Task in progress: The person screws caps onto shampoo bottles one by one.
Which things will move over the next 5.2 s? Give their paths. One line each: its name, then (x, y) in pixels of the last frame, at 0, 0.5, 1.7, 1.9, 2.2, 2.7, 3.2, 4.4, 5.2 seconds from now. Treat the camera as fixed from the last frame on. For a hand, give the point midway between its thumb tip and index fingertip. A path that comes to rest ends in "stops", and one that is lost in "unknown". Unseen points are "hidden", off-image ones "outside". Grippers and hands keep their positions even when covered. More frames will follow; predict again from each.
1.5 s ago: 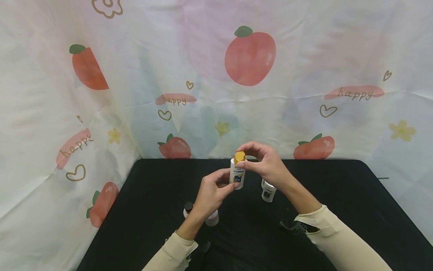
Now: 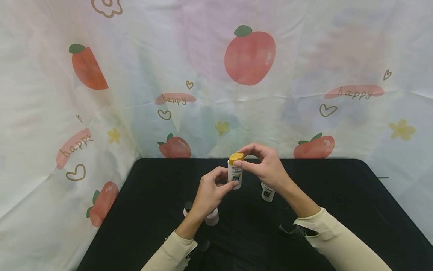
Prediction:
small white shampoo bottle: (235, 175) (235, 176) (235, 178) (235, 178) (234, 180) (234, 186) (233, 194) (231, 209) (231, 211)
gold oval bottle cap: (236, 158) (236, 158) (237, 162) (236, 162) (235, 164) (233, 174) (232, 182) (230, 198) (230, 200)
left hand: (244, 178) (243, 179) (244, 181) (244, 180) (243, 181) (243, 180) (241, 188) (240, 203) (239, 204)
right hand: (246, 159) (242, 161) (243, 164) (242, 164) (242, 166) (240, 175) (238, 183) (237, 198) (237, 200)

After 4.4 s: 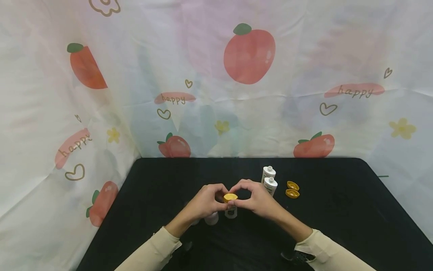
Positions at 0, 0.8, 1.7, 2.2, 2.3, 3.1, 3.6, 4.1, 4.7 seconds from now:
left hand: (239, 202) (238, 204) (240, 204) (249, 189) (251, 187) (268, 181) (276, 180) (280, 181) (280, 185)
right hand: (237, 197) (236, 199) (250, 192) (264, 182) (267, 180) (287, 174) (291, 179) (293, 185) (297, 192)

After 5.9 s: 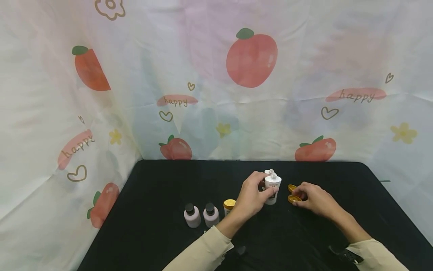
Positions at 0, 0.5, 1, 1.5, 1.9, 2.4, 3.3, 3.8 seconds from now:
small white shampoo bottle: (272, 190) (259, 175) (236, 168) (230, 165) (230, 169) (228, 172) (234, 177) (241, 178)
gold oval bottle cap: (294, 199) (295, 192) (285, 185) (279, 180) (275, 175) (272, 173) (264, 166) (259, 158)
left hand: (282, 184) (270, 169) (248, 161) (240, 169) (240, 174) (240, 175) (243, 179) (249, 181)
right hand: (299, 200) (300, 192) (290, 186) (283, 181) (280, 176) (277, 173) (270, 167) (264, 159)

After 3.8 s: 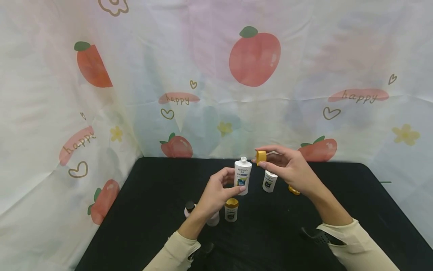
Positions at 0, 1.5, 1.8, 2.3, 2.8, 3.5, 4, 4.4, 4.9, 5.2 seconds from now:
gold oval bottle cap: (261, 157) (247, 160) (245, 161) (247, 163) (249, 161) (242, 159) (243, 161) (241, 160) (245, 161) (245, 160)
right hand: (266, 158) (255, 161) (255, 160) (257, 165) (248, 162) (253, 160) (253, 161) (255, 161) (260, 163) (255, 159)

